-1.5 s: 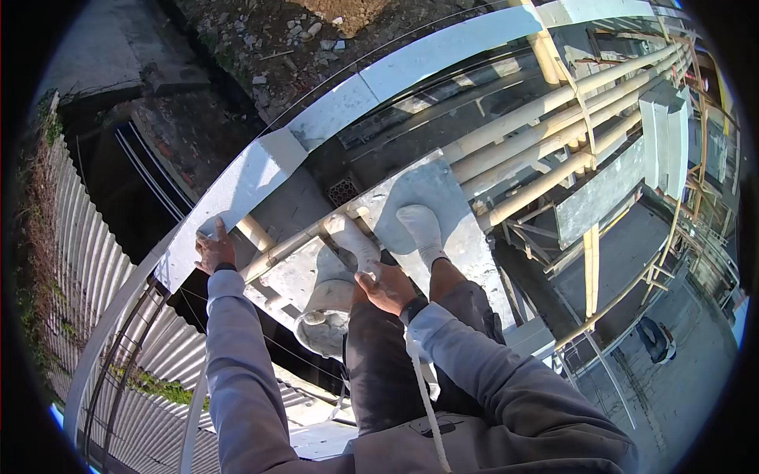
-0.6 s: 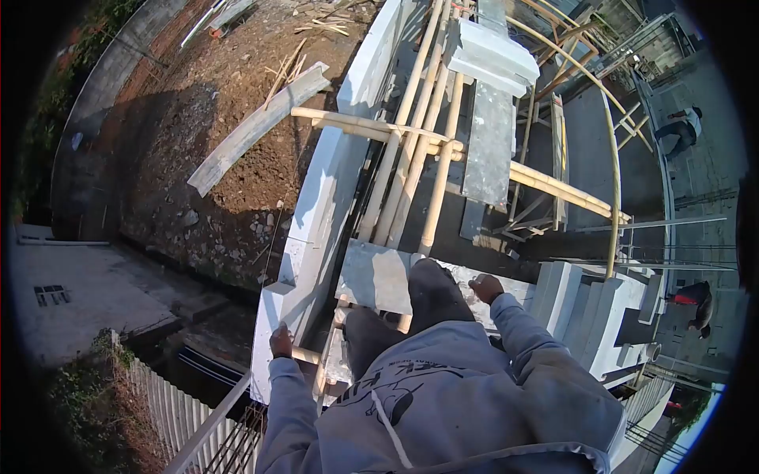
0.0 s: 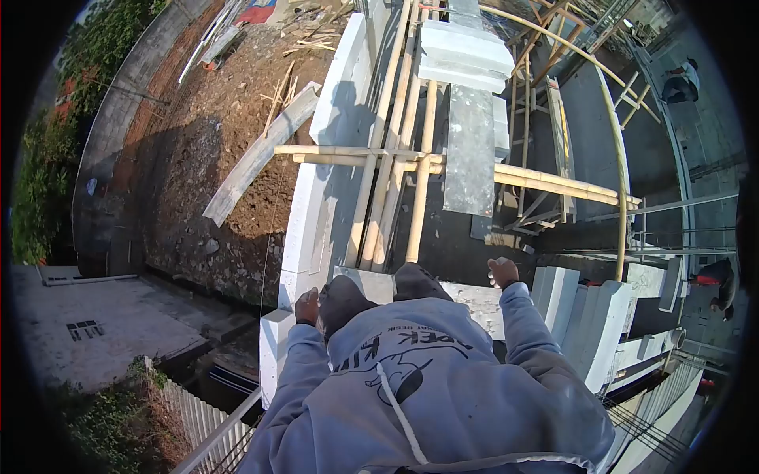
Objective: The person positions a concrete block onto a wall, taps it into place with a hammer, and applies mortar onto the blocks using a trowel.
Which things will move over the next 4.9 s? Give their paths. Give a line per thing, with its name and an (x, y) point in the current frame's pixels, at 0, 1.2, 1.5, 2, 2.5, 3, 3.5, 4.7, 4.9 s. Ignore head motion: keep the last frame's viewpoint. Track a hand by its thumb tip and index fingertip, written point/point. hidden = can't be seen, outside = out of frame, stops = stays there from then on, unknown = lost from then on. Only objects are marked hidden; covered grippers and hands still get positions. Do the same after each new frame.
flat-bladed metal hatchet: hidden hidden hidden hidden (434, 26) (434, 26) (441, 26) (448, 10) (450, 23)
left hand: (313, 289)/(315, 295) (302, 180)/(305, 192) (316, 190)/(321, 200) (316, 131)/(319, 143) (355, 59)/(354, 67) (394, 30)/(389, 30) (432, 28)/(432, 24) (442, 10)/(437, 14) (444, 22)/(443, 30)
right hand: (489, 263)/(491, 271) (469, 183)/(471, 193) (468, 175)/(470, 186) (458, 118)/(464, 126) (468, 50)/(470, 57) (461, 43)/(471, 44) (452, 42)/(463, 40) (454, 31)/(454, 41) (442, 22)/(436, 29)

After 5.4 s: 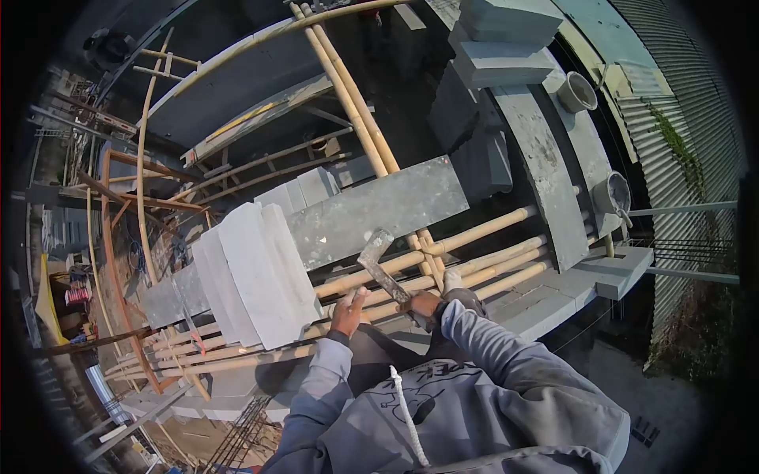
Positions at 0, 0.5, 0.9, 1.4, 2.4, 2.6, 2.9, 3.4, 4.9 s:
flat-bladed metal hatchet: (382, 270) (568, 302) (537, 333) (560, 293) (591, 217) (581, 220) (560, 212) (496, 195) hidden
left hand: (362, 292)/(365, 296) (453, 277)/(443, 278) (426, 238)/(421, 246) (455, 230)/(445, 238) (559, 208)/(550, 214) (552, 209)/(544, 215) (541, 195)/(533, 201) (526, 183)/(521, 177) (536, 203)/(530, 190)
right hand: (399, 310)/(404, 315) (555, 331)/(554, 331) (534, 368)/(535, 370) (560, 354)/(560, 357) (597, 242)/(598, 245) (588, 241)/(592, 243) (568, 231)/(572, 231) (502, 205)/(506, 204) (516, 192)/(517, 187)

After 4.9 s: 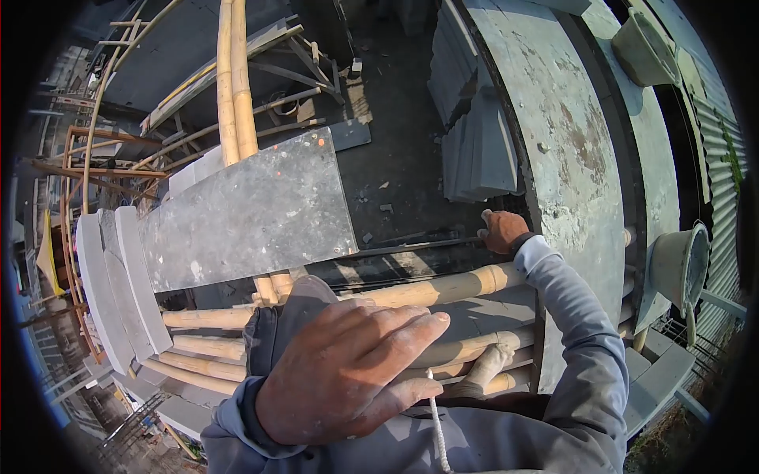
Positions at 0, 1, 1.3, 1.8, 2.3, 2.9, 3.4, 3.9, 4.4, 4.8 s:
left hand: (426, 393)/(428, 325) (434, 407)/(445, 346) (437, 409)/(447, 345) (437, 405)/(444, 347) (425, 390)/(421, 336) (427, 404)/(429, 349) (426, 389)/(422, 321) (400, 388)/(389, 310) (405, 393)/(399, 319) (409, 394)/(403, 314)
right hand: (481, 234)/(489, 220) (439, 247)/(443, 227) (454, 259)/(458, 243) (467, 248)/(472, 232) (474, 228)/(477, 213) (474, 235)/(481, 223) (443, 224)/(443, 201) (391, 205)/(387, 177) (437, 208)/(443, 196) (442, 207)/(448, 194)

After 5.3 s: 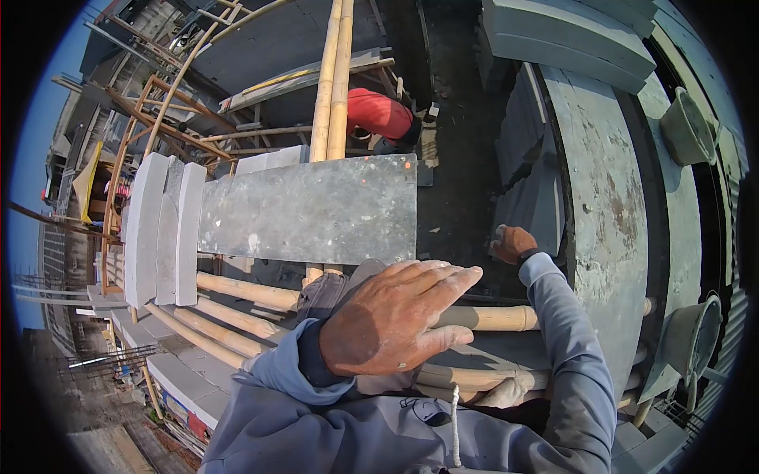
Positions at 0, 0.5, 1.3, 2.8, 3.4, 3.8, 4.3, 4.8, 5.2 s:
wooden-handled hammer: hidden hidden hidden hidden hidden (439, 196) (462, 242) (550, 331) (581, 453)
left hand: (462, 337)/(473, 271) (462, 340)/(475, 272) (465, 340)/(476, 274) (459, 341)/(470, 274) (447, 305)/(445, 248) (445, 285)/(436, 234) (377, 288)/(396, 270) (462, 316)/(451, 302) (662, 404)/(648, 387)
right hand: (495, 243)/(501, 235) (498, 243)/(504, 235) (498, 243)/(504, 235) (475, 233)/(482, 224) (467, 230)/(476, 229) (479, 214)/(477, 229) (458, 232)/(458, 229) (545, 348)/(536, 363) (584, 458)/(566, 469)

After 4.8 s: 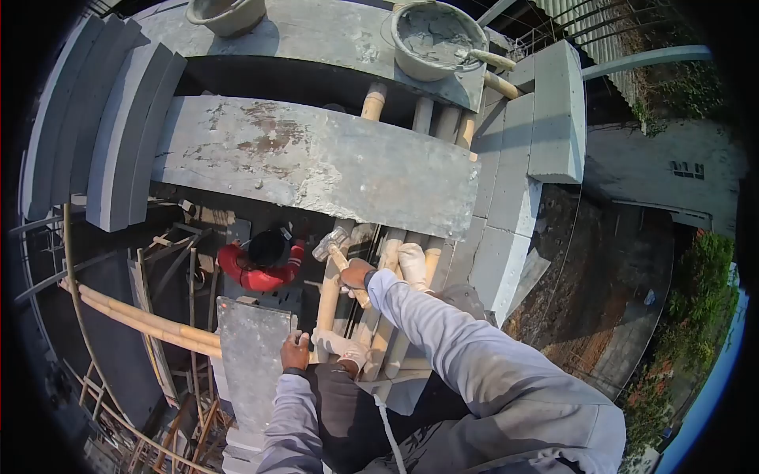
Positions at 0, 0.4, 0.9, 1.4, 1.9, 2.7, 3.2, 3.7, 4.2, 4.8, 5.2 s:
wooden-handled hammer: (337, 254) (474, 220) (501, 270) (501, 240) (596, 150) (575, 109) (604, 106) (576, 107) (574, 152) (575, 146) (572, 140)
left hand: (304, 333)/(298, 331) (377, 260)/(363, 257) (416, 93)/(398, 101) (536, 39)/(520, 38) (573, 55)/(556, 56) (569, 71)/(553, 70) (570, 70)/(556, 68) (572, 70)/(558, 68) (569, 71)/(556, 68) (563, 66)/(547, 62) outside
right hand: (335, 283)/(347, 286) (467, 235)/(475, 246) (505, 291)/(503, 297) (514, 254)/(505, 274) (608, 153)/(602, 165) (581, 106)/(569, 115) (606, 96)/(589, 101) (585, 106)/(570, 111) (573, 150)/(559, 151) (568, 140)/(564, 151) (566, 141)/(562, 152)

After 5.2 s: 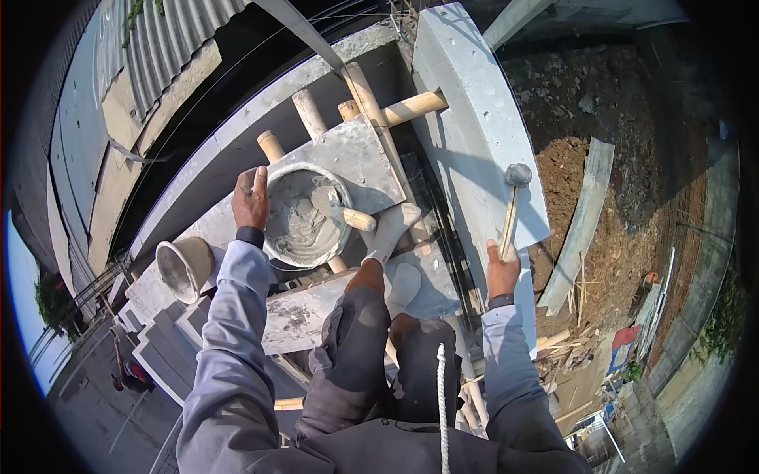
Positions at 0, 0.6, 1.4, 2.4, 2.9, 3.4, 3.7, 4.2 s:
wooden-handled hammer: (515, 196) (391, 191) hidden (370, 144) stops
left hand: (263, 169)/(259, 173) (262, 246)/(263, 242) (252, 244)/(259, 244) (248, 243)/(256, 226) (247, 241)/(257, 225) (245, 230)/(254, 214) (247, 232)/(254, 217) (264, 231)/(257, 217)
right hand: (489, 243)/(494, 247) (397, 232)/(410, 226) (367, 219)/(383, 203) (488, 245)/(503, 242) (502, 230)/(518, 225) (472, 89)/(490, 74) (463, 47)/(489, 39) (459, 31)/(474, 33)

